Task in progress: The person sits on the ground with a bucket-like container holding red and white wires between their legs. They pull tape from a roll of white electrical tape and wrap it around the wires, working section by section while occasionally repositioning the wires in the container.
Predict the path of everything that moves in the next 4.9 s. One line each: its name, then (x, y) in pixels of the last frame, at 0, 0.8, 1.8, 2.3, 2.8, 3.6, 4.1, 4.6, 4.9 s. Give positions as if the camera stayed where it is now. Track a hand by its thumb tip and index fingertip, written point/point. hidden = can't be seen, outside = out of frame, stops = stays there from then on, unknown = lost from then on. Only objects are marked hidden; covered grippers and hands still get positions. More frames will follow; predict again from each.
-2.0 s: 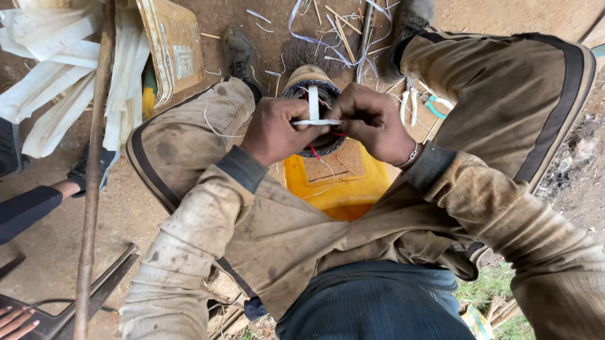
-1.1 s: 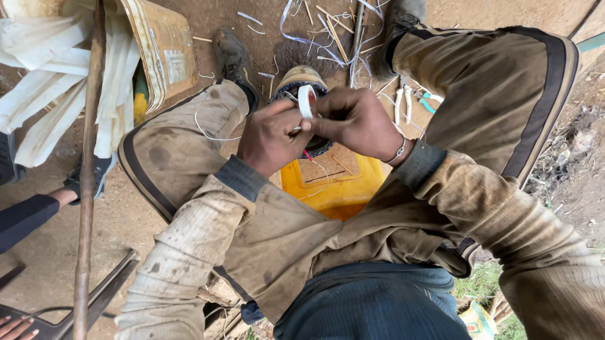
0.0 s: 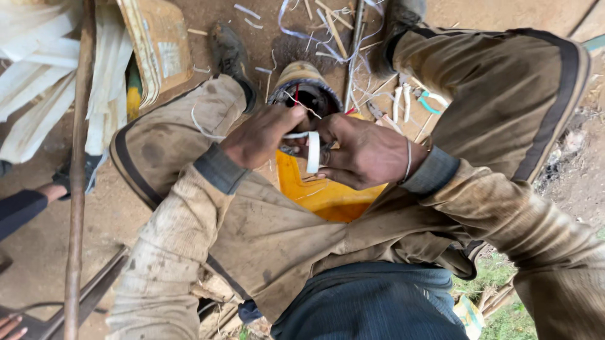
roll of white electrical tape: (313, 152) (321, 131) (309, 106) (307, 147) (312, 108) (321, 105) (300, 111) (304, 101) (295, 145)
wire lead wrapped in white tape: (297, 135) (297, 125) (308, 125) (306, 129) (308, 130) (310, 130) (302, 129) (293, 123) (293, 123)
left hand: (307, 128)/(304, 131) (302, 108)/(298, 133) (318, 133)/(306, 125) (305, 113)/(312, 136) (312, 134)/(301, 127) (322, 135)/(306, 130) (306, 140)/(301, 129) (289, 124)/(283, 133) (292, 117)/(284, 133)
right hand: (325, 178)/(318, 158) (340, 146)/(321, 139) (333, 133)/(327, 123) (333, 155)/(320, 148) (315, 133)/(313, 122) (321, 131)/(314, 119) (325, 133)/(325, 128) (303, 127)/(299, 114) (311, 154)/(302, 147)

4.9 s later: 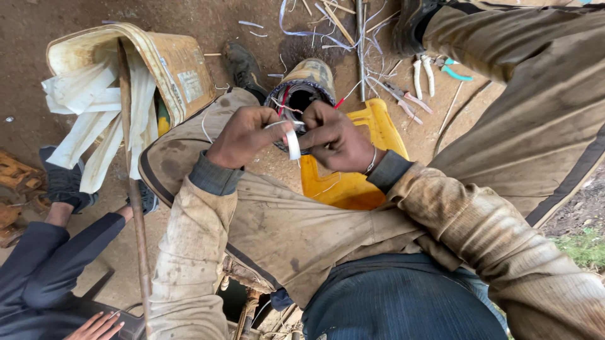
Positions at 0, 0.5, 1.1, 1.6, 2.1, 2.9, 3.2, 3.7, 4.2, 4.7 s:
roll of white electrical tape: (292, 144) (277, 125) (298, 125) (296, 155) (292, 127) (283, 106) (277, 141) (282, 112) (284, 146) (295, 99)
wire lead wrapped in white tape: (286, 123) (288, 143) (285, 144) (282, 142) (294, 137) (279, 127) (271, 122) (273, 133) (278, 126) (288, 123)
left hand: (283, 118)/(282, 134) (295, 137)/(289, 134) (289, 154)/(287, 142) (290, 159)/(280, 152) (290, 144)/(282, 136) (274, 130)/(275, 132) (271, 117)/(261, 133) (287, 137)/(284, 124) (280, 123)/(269, 139) (291, 132)/(287, 123)
right hand: (310, 149)/(298, 144) (311, 118)/(301, 106) (297, 149)/(282, 125) (301, 140)/(292, 127) (297, 152)/(310, 136) (286, 123)/(283, 121) (300, 146)/(293, 139) (283, 131)/(280, 118) (304, 147)/(296, 141) (297, 122)/(291, 111)

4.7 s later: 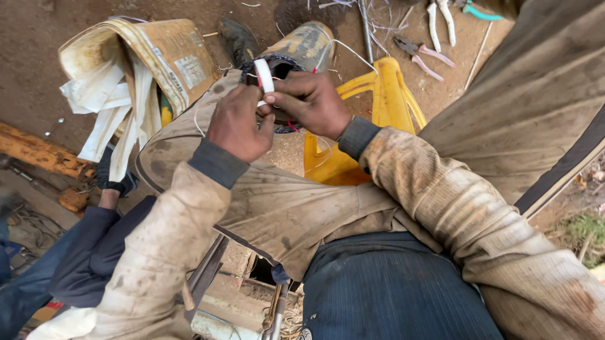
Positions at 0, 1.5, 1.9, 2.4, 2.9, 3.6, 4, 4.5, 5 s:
roll of white electrical tape: (264, 77) (251, 88) (262, 86) (271, 120) (261, 90) (273, 118) (260, 93) (268, 91) (270, 119)
left hand: (267, 112)/(263, 103) (266, 110)/(252, 112) (270, 117)/(260, 112) (271, 104)/(259, 115) (271, 108)/(264, 110) (263, 106)/(260, 117) (267, 115)/(256, 113) (262, 111)/(262, 101) (271, 111)/(251, 93)
right hand: (269, 102)/(262, 90) (293, 107)/(277, 103) (269, 111)/(264, 104) (292, 122)/(277, 123) (281, 112)/(269, 92) (291, 132)/(277, 127) (286, 114)/(274, 98) (279, 110)/(278, 99) (277, 110)/(280, 103)

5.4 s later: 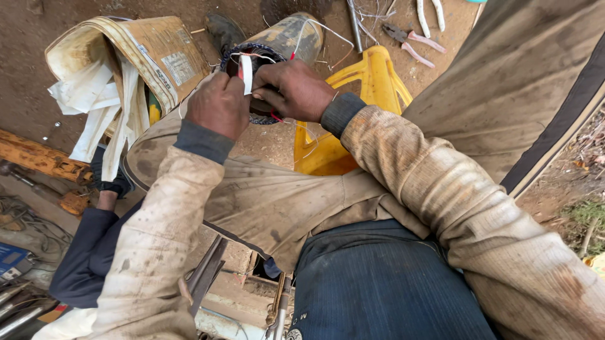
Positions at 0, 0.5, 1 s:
roll of white electrical tape: (246, 75) (250, 74) (244, 91)
right hand: (259, 98)/(259, 89) (252, 97)/(252, 90) (278, 108)/(269, 101)

